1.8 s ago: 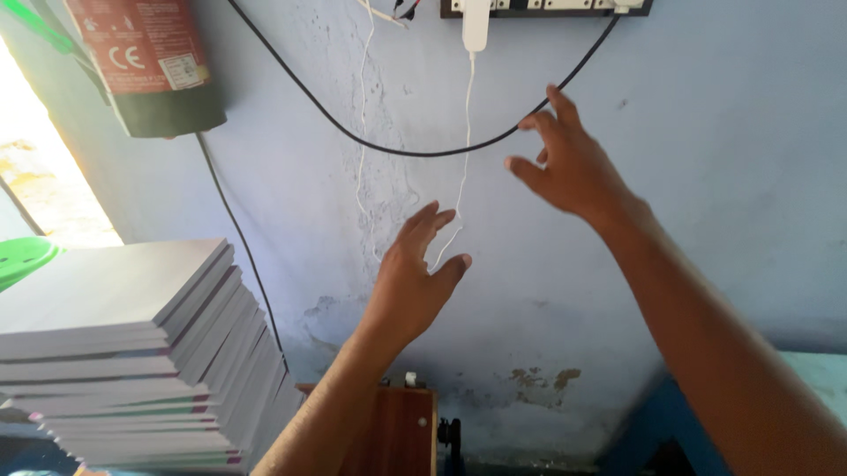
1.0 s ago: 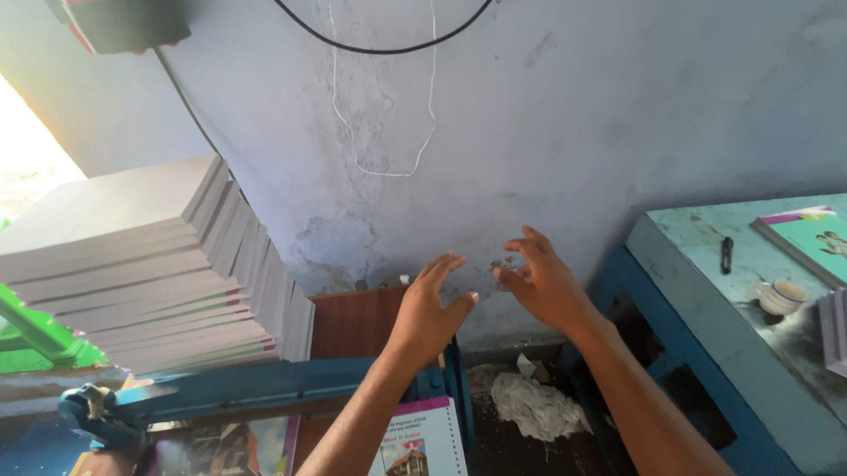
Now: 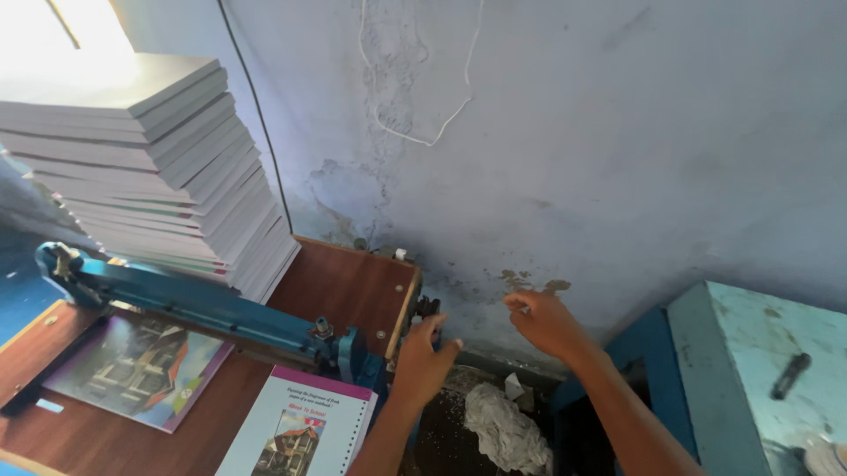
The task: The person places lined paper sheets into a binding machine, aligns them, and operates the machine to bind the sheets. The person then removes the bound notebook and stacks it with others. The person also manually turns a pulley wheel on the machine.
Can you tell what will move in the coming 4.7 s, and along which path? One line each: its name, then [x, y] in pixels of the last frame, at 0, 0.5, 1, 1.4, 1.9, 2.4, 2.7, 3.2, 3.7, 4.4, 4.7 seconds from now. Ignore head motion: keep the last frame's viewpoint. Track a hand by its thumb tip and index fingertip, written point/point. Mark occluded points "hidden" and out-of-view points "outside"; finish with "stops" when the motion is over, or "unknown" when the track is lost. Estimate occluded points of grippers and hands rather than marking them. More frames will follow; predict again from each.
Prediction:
left hand: [458, 344]/[442, 315] [441, 384]/[430, 367] [429, 411]/[412, 397] [424, 427]/[406, 414] [428, 440]/[403, 425] [426, 440]/[409, 427] [429, 446]/[413, 438] [427, 474]/[418, 468] [423, 457]/[405, 449] [426, 448]/[406, 431] [426, 446]/[409, 434]
right hand: [512, 314]/[505, 300] [480, 351]/[480, 350] [464, 372]/[462, 371] [440, 390]/[442, 373] [452, 356]/[440, 358] [450, 352]/[432, 355] [452, 360]/[430, 361] [447, 408]/[428, 409] [461, 356]/[450, 353] [445, 359]/[438, 358] [440, 377]/[438, 369]

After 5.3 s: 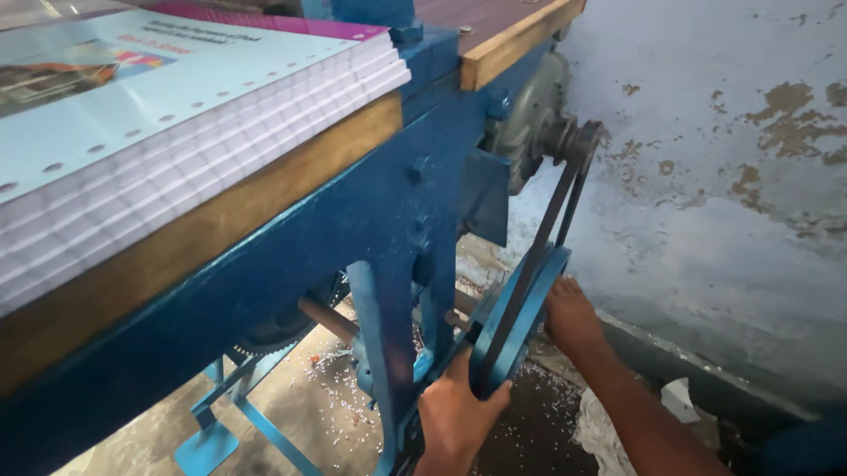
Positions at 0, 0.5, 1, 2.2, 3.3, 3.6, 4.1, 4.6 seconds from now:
left hand: [506, 384]/[466, 341] [496, 411]/[463, 385] [490, 368]/[457, 336] [492, 403]/[455, 381] [500, 398]/[457, 364] [505, 392]/[455, 353] [508, 383]/[466, 343] [494, 424]/[462, 408]
right hand: [551, 319]/[540, 285] [552, 313]/[543, 278] [527, 337]/[523, 308] [532, 281]/[528, 286] [527, 267]/[518, 275] [532, 268]/[523, 274] [554, 256]/[536, 259] [540, 283]/[524, 284]

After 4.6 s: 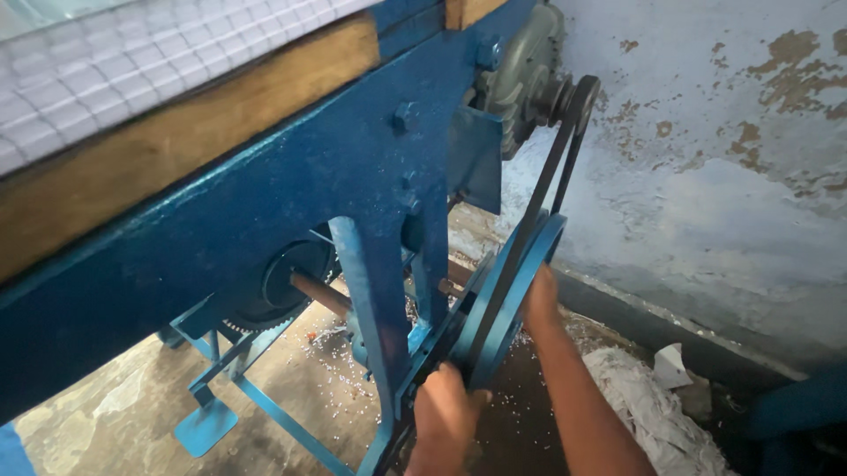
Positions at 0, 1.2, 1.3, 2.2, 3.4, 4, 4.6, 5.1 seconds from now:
large blue pulley wheel: [506, 296] [512, 289] [512, 291] [512, 278] [504, 301] [516, 284] [517, 274] [512, 298]
black drive belt with orange lettering: [532, 217] [535, 213] [534, 215] [536, 199] [525, 223] [534, 205] [536, 201] [530, 222]
left hand: [489, 395]/[457, 380] [495, 370]/[458, 340] [495, 373]/[460, 350] [509, 335]/[464, 308] [491, 381]/[455, 361] [520, 344]/[462, 313] [511, 322]/[474, 306] [497, 366]/[467, 348]
right hand: [536, 257]/[519, 258] [544, 233]/[534, 236] [539, 232]/[526, 235] [539, 224]/[525, 226] [561, 238]/[525, 230] [555, 257]/[531, 257] [553, 223]/[531, 220] [547, 232]/[529, 233]

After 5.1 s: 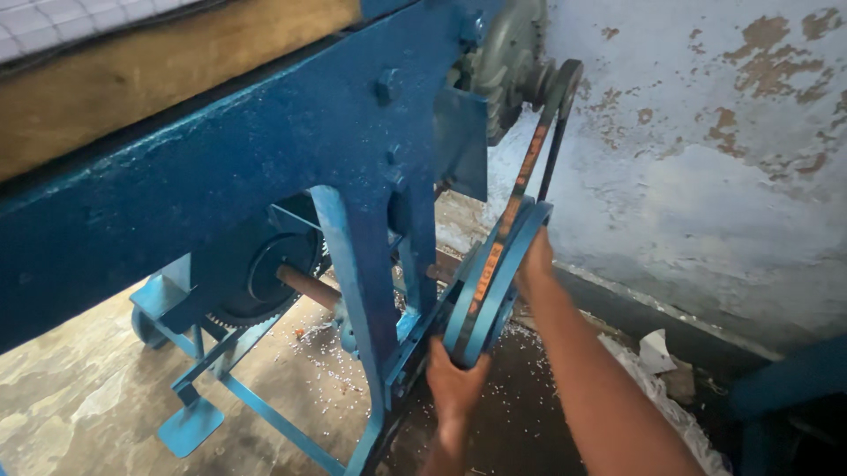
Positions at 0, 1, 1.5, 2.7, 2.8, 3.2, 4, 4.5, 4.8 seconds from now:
large blue pulley wheel: [498, 282] [500, 272] [503, 253] [495, 273] [498, 276] [499, 258] [493, 268] [497, 254] [502, 229]
black drive belt with orange lettering: [513, 206] [530, 163] [531, 143] [533, 150] [538, 147] [547, 110] [533, 147] [569, 34] outside
left hand: [484, 349]/[454, 332] [498, 334]/[438, 309] [496, 304]/[465, 292] [491, 369]/[429, 349] [492, 365]/[432, 341] [488, 319]/[444, 299] [479, 354]/[441, 330] [492, 342]/[453, 317] [536, 292]/[496, 263]
right hand: [530, 216]/[513, 218] [519, 242]/[498, 240] [546, 218]/[527, 218] [520, 247]/[508, 242] [524, 250]/[504, 247] [531, 255]/[514, 255] [538, 216]/[515, 213] [526, 221]/[506, 222] [536, 224]/[508, 240]

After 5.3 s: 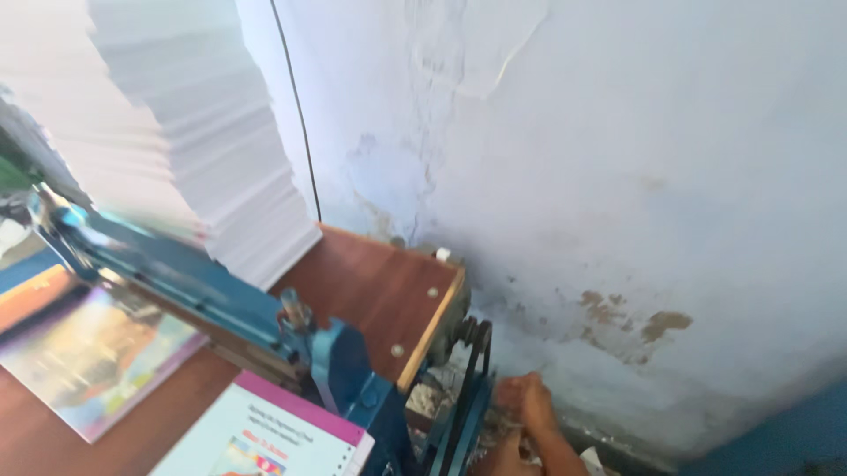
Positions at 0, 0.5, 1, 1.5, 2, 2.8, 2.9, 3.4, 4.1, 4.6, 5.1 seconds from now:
left hand: [537, 445]/[517, 400] [617, 200]/[567, 138] outside outside outside [481, 62]/[451, 97] [446, 66]/[422, 107] [278, 172]/[263, 202] outside outside outside
right hand: [530, 372]/[506, 382] [651, 144]/[592, 159] outside outside outside outside outside [282, 137]/[296, 172] outside outside outside

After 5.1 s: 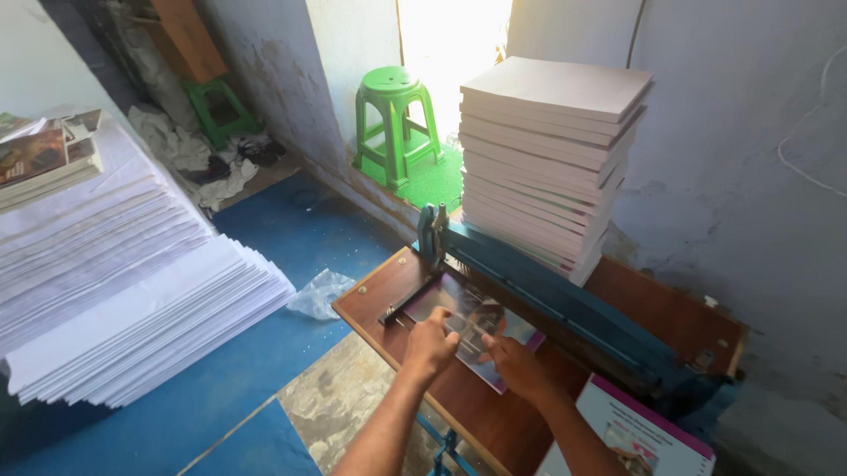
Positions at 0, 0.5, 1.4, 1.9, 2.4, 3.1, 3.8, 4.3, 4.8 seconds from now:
notebook with purple-edged house cover: [472, 328] [474, 330] [475, 341] [480, 344] [480, 341] [477, 342] [474, 340] [471, 307] [530, 349]
left hand: [452, 333]/[447, 313] [468, 329]/[475, 323] [444, 346]/[460, 342] [443, 347]/[462, 342] [444, 350]/[461, 341] [434, 355]/[457, 333] [437, 347]/[460, 336] [439, 300]/[458, 292] [488, 294]/[501, 297]
right hand: [486, 334]/[478, 354] [504, 325]/[498, 347] [507, 364]/[508, 381] [515, 364]/[516, 379] [512, 363]/[512, 374] [514, 378]/[510, 383] [501, 380]/[501, 387] [535, 356]/[512, 356] [550, 382]/[557, 375]

